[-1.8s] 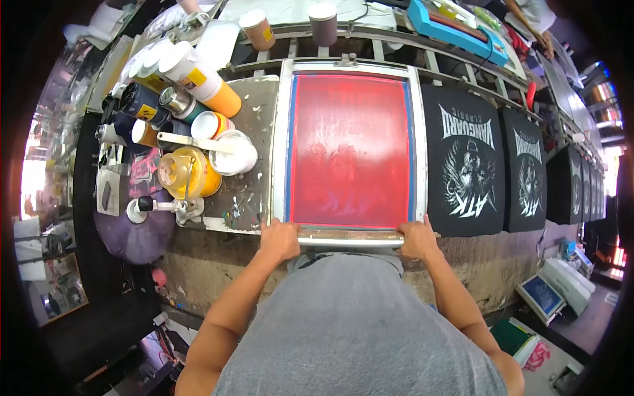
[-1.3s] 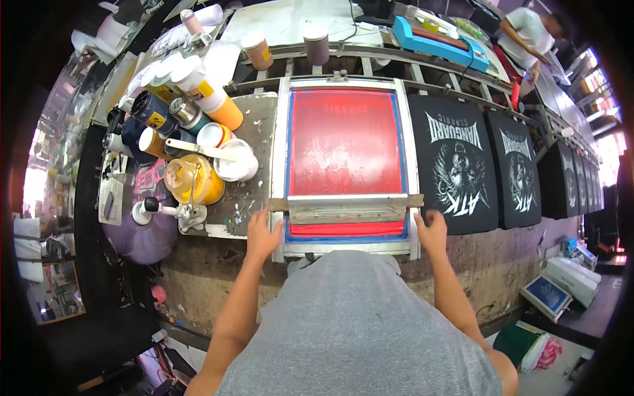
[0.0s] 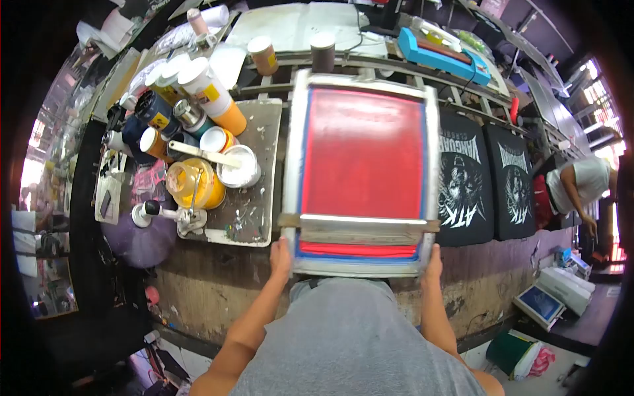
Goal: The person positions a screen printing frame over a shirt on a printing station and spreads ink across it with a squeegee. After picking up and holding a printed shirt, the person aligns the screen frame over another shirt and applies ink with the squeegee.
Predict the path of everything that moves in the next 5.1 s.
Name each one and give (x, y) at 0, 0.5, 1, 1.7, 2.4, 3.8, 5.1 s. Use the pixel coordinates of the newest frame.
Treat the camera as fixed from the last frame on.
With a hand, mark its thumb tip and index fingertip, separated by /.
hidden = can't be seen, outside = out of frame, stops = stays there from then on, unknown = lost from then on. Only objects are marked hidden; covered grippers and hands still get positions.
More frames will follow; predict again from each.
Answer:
screen printing frame with red ink: (363, 170) (461, 242) (465, 244) (462, 231) (465, 235) (443, 216) (351, 175)
left hand: (281, 235)/(285, 241) (389, 241)/(382, 244) (396, 245)/(389, 244) (385, 241)/(378, 238) (391, 243)/(383, 240) (357, 235)/(351, 231) (272, 234)/(273, 240)
right hand: (434, 243)/(425, 245) (466, 333)/(458, 325) (465, 337)/(457, 330) (467, 325)/(460, 317) (465, 330)/(458, 322) (457, 311)/(450, 304) (424, 234)/(414, 241)

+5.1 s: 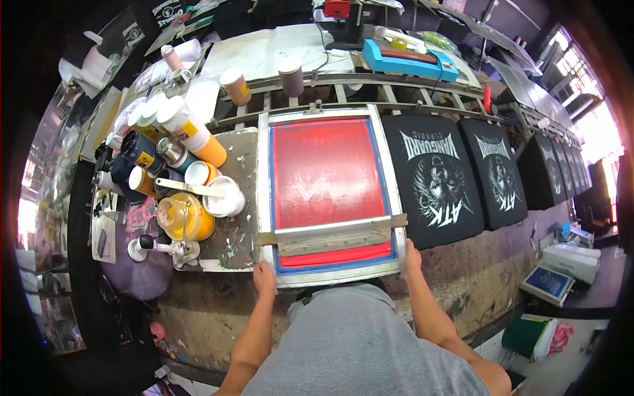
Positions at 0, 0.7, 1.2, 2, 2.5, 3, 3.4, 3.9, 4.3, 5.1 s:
screen printing frame with red ink: (329, 191) (313, 202) (313, 226) hidden hidden hidden hidden hidden hidden hidden
left hand: (262, 257)/(265, 263) (270, 259)/(261, 251) (351, 378)/(351, 380) outside outside outside outside unknown
right hand: (410, 238)/(401, 246) (400, 221)/(400, 226) (347, 205)/(348, 197) (291, 366)/(288, 361) (261, 360)/(264, 356) (250, 350)/(255, 346) (255, 347)/(258, 342) (257, 348)/(259, 345) outside unknown

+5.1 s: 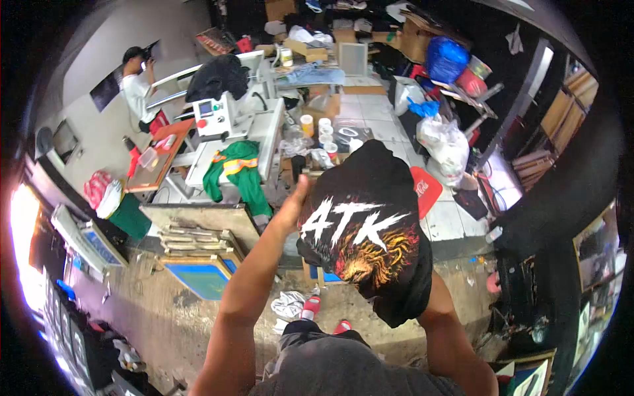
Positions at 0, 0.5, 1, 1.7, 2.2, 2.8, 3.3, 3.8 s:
black T-shirt with wolf and orange lion print: (366, 233) (299, 199) (198, 227) (85, 259) (238, 295) (203, 278) (293, 264) (277, 267)
left hand: (307, 179)/(317, 184) (172, 133)/(184, 129) (121, 167)/(116, 167) unknown
right hand: (398, 198)/(372, 200) (418, 148)/(431, 142) (320, 100)/(321, 97) outside (321, 238)/(318, 221) (335, 172)/(329, 163) (251, 211)/(240, 201) (395, 176)/(400, 164)

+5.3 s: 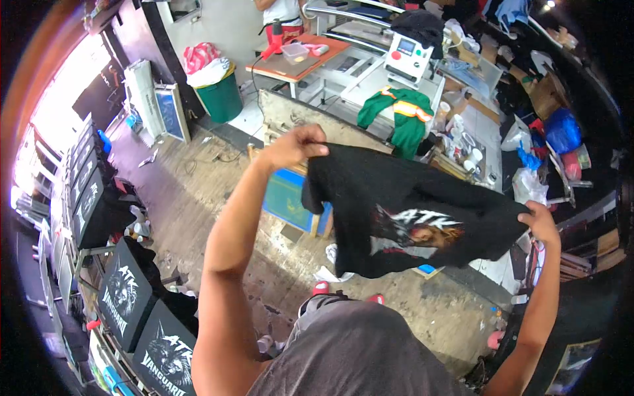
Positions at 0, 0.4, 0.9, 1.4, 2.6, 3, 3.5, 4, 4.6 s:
black T-shirt with wolf and orange lion print: (406, 218) (363, 189) (332, 171) (307, 117) (326, 124) stops
left hand: (326, 151)/(321, 147) (253, 118)/(253, 116) (227, 110)/(228, 109) (243, 56)/(243, 57) (310, 74)/(315, 69) (277, 104)/(274, 101) (258, 130)/(255, 130) (304, 161)/(307, 158) (364, 169)/(367, 143)
right hand: (524, 211)/(526, 207) (490, 181)/(493, 176) (429, 167)/(430, 163) (400, 105)/(403, 108) (361, 83)/(369, 78) (370, 127)/(373, 129) (362, 172)/(363, 176) (393, 166)/(393, 169) (418, 106)/(415, 106)

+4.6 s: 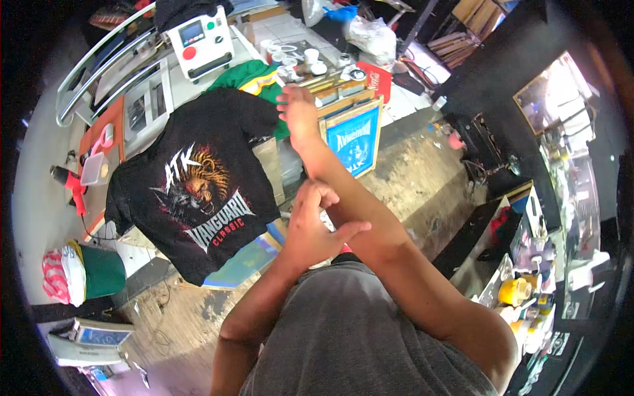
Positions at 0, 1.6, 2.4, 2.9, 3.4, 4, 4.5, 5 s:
left hand: (363, 223)/(335, 198) (359, 234)/(379, 205) (253, 283)/(250, 282) (257, 309)/(256, 309) (253, 297)/(251, 303) (248, 307)/(249, 310) (319, 312)/(319, 314) (441, 278)/(442, 278)
right hand: (291, 85)/(283, 86) (346, 72)/(346, 74) (377, 200)/(377, 195) (372, 217)/(373, 220) (367, 224)/(371, 227) (348, 202)/(351, 201) (345, 196)/(348, 197) (302, 278)/(304, 272)

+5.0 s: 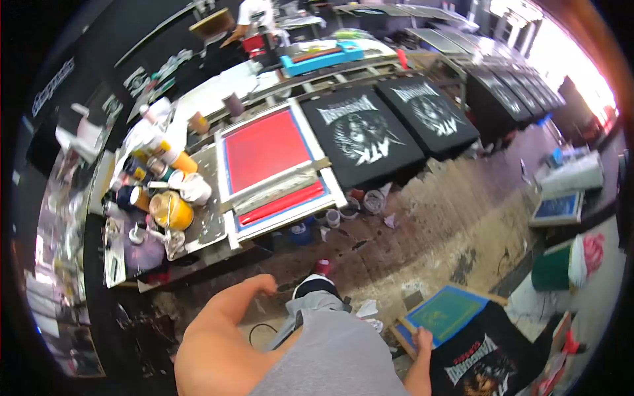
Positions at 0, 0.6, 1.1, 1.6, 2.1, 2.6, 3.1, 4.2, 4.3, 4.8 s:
screen printing frame with red ink: (272, 166) (268, 166) (269, 165) (343, 169) (403, 195) (386, 186) (322, 174) (264, 160) stops
left hand: (272, 290)/(269, 287) (228, 227)/(241, 235) (219, 215)/(230, 223) (282, 226)/(287, 236) (332, 221)/(330, 231) (317, 227)/(316, 236) (268, 236)/(268, 236) (228, 217)/(224, 220) (227, 216)/(223, 218) (234, 222)/(226, 220)
right hand: (421, 323)/(417, 328) (336, 186)/(342, 188) (338, 181)/(341, 179) (424, 226)/(414, 226) (459, 272)/(448, 269) (452, 253)/(441, 251) (409, 216)/(400, 219) (331, 171)/(331, 180) (329, 169)/(329, 177) (326, 174)/(332, 177)

